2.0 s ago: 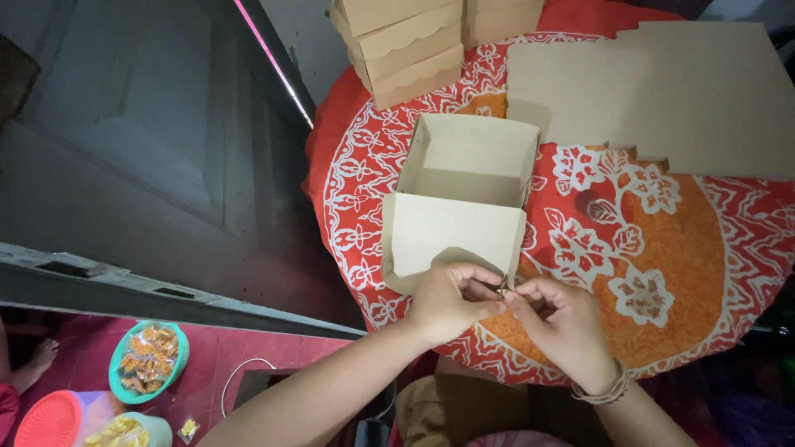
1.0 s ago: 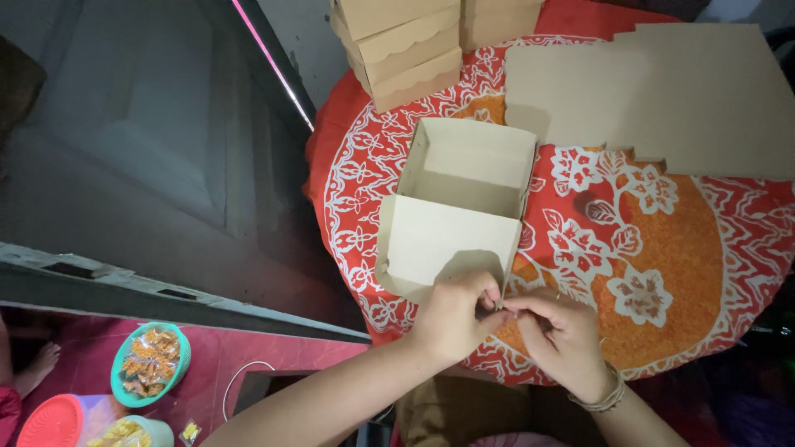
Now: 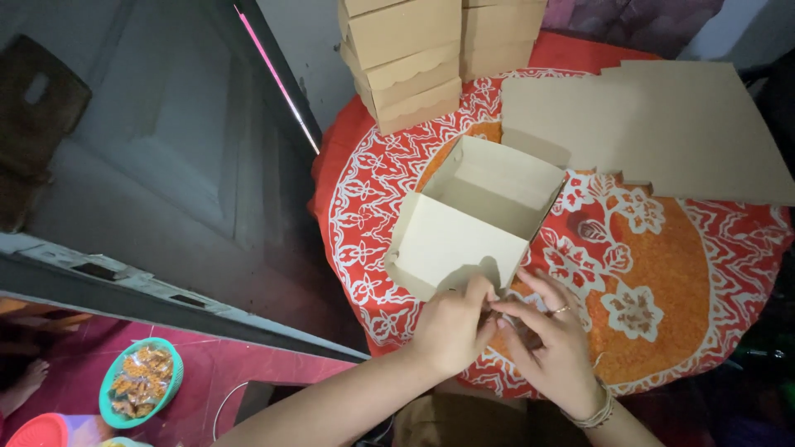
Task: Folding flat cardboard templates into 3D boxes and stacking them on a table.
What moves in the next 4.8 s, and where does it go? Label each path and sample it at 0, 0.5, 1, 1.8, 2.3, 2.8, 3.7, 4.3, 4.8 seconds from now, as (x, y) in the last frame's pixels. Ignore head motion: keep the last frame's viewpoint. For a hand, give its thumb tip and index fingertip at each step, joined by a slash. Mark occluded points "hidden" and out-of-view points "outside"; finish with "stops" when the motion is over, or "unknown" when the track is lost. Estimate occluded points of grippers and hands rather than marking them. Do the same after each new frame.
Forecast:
brown cardboard box with scalloped lid: (473, 221) (474, 220) (475, 221) (480, 190) (485, 188) (475, 183) (459, 182) (468, 313) (507, 260)
left hand: (494, 319)/(486, 300) (498, 320)/(485, 300) (494, 314)/(492, 304) (431, 232)/(408, 176) (404, 217)/(411, 188) (424, 238)/(406, 200) (397, 217)/(351, 184) (402, 224)/(412, 202) (362, 192)/(407, 198)
right hand: (506, 319)/(495, 304) (508, 324)/(498, 299) (498, 305)/(498, 299) (539, 216)/(541, 221) (563, 218)/(535, 201) (542, 222)/(543, 181) (475, 302)/(461, 259) (577, 194)/(508, 184) (525, 199)/(517, 190)

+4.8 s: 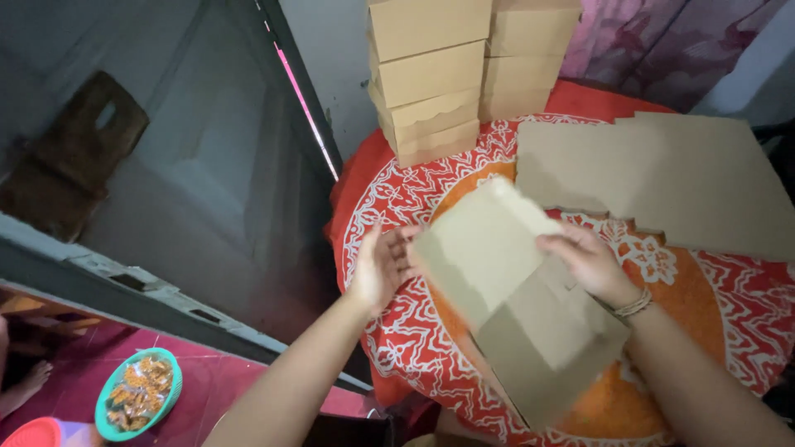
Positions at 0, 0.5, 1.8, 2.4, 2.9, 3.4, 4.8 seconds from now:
brown cardboard box with scalloped lid: (515, 298) (516, 269) (517, 286) (522, 293) (522, 285) (513, 271) (487, 250)
left hand: (377, 222)/(420, 230) (463, 288)/(453, 276) (434, 279)/(446, 249) (458, 347)/(475, 277) (471, 336)/(469, 264) (469, 318)/(483, 275) (471, 303)/(473, 264)
right hand: (536, 239)/(529, 229) (553, 245)/(553, 227) (580, 271)/(553, 249) (575, 293)/(545, 251) (572, 287)/(544, 242) (572, 307)/(538, 238) (526, 272)/(545, 219)

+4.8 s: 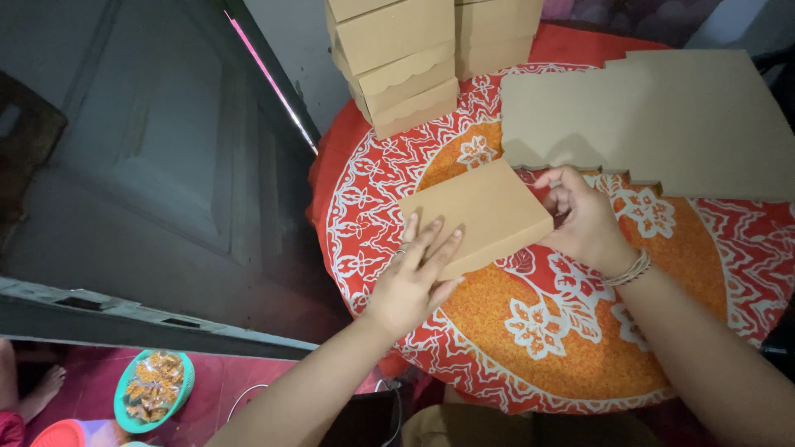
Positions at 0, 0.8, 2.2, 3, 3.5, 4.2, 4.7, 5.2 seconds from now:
brown cardboard box with scalloped lid: (477, 220) (468, 221) (469, 218) (479, 240) (509, 297) outside outside outside
left hand: (463, 277)/(462, 237) (466, 278)/(469, 232) (461, 267)/(411, 195) (432, 252)/(415, 195) (434, 258)/(452, 228) (471, 321)/(471, 257) stops
right hand: (520, 238)/(537, 180) (526, 208)/(522, 169) (521, 215)/(513, 170) (540, 204)/(548, 152) (506, 238)/(485, 223) outside outside outside

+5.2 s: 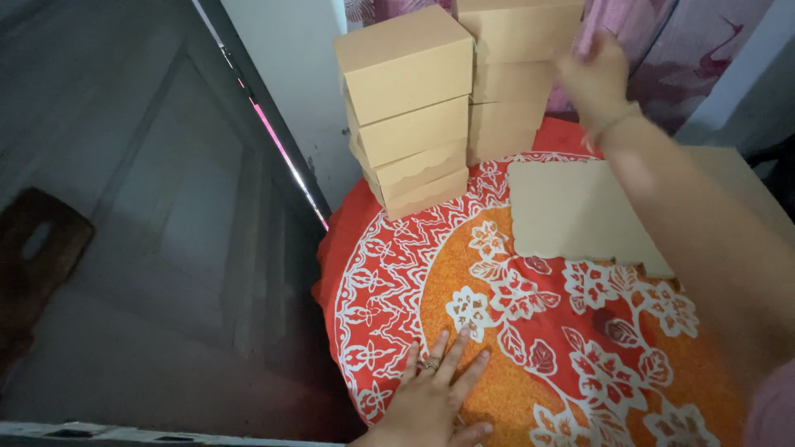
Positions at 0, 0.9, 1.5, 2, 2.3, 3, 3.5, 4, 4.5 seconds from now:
flat scalloped cardboard template: (621, 217) (621, 217) (651, 251) (672, 259) (625, 351) (538, 389) (513, 381) (523, 365) (521, 351)
left hand: (490, 429)/(486, 352) (490, 427)/(485, 352) (490, 428)/(485, 353) (491, 430)/(484, 355) (483, 390)/(457, 321) outside/(489, 440) outside outside/(525, 432) outside
right hand: (555, 53)/(568, 45) (533, 259)/(509, 241) (523, 260)/(512, 239) (591, 197)/(579, 192) (598, 276)/(586, 274) (642, 436)/(632, 435) (630, 439)/(628, 439) (609, 424)/(618, 430) (603, 437)/(600, 417)

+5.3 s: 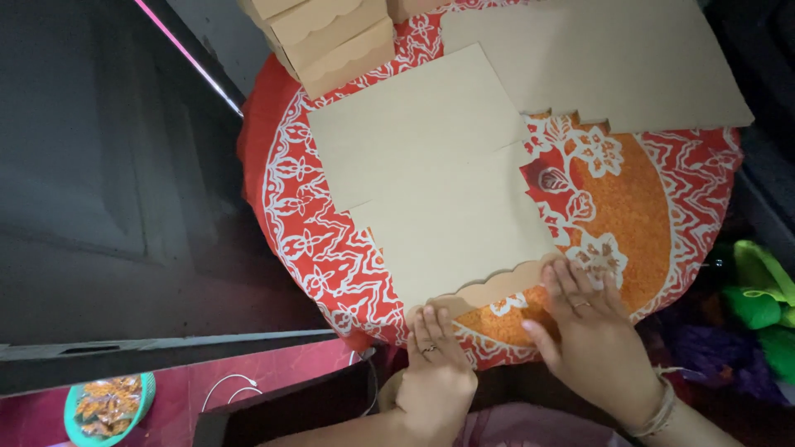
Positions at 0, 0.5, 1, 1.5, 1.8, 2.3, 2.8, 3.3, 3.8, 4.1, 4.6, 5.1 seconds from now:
flat scalloped cardboard template: (432, 180) (432, 183) (429, 183) (480, 230) (477, 221) (476, 194) stops
left hand: (445, 350)/(441, 313) (462, 346)/(465, 303) (436, 334)/(425, 285) (461, 361)/(456, 296) (431, 337)/(458, 279) (441, 277)/(432, 243) (442, 276)/(451, 243) (472, 335)/(480, 273) (465, 341)/(469, 280) (469, 346)/(470, 280) (462, 343)/(469, 277) (461, 346)/(470, 278)
right hand: (526, 324)/(545, 268) (487, 341)/(470, 298) (540, 305)/(539, 259) (611, 353)/(623, 351) (626, 293)/(638, 291) (553, 171)/(570, 156) (523, 180)/(537, 160) (478, 264)/(460, 219) (541, 269)/(523, 218) (518, 272)/(520, 192) (474, 288)/(473, 198) (510, 274)/(520, 211)

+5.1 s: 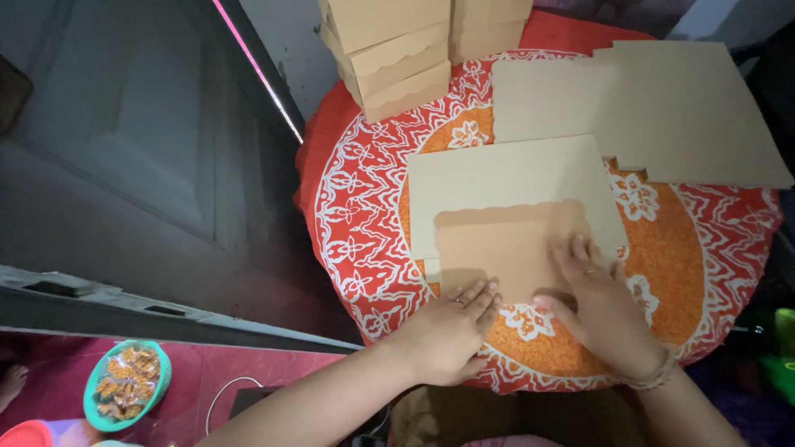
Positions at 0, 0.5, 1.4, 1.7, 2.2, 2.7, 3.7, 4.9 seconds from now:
left hand: (485, 362)/(499, 298) (476, 366)/(499, 300) (475, 366)/(499, 299) (476, 367)/(500, 299) (476, 370)/(501, 299) (477, 370)/(501, 300) (475, 367)/(500, 298) (475, 342)/(439, 229)
right hand: (538, 300)/(553, 242) (528, 324)/(544, 281) (553, 334)/(582, 285) (523, 337)/(534, 288) (507, 275)/(480, 244) (498, 290)/(471, 252) (464, 247)/(445, 207) (583, 275)/(613, 232)

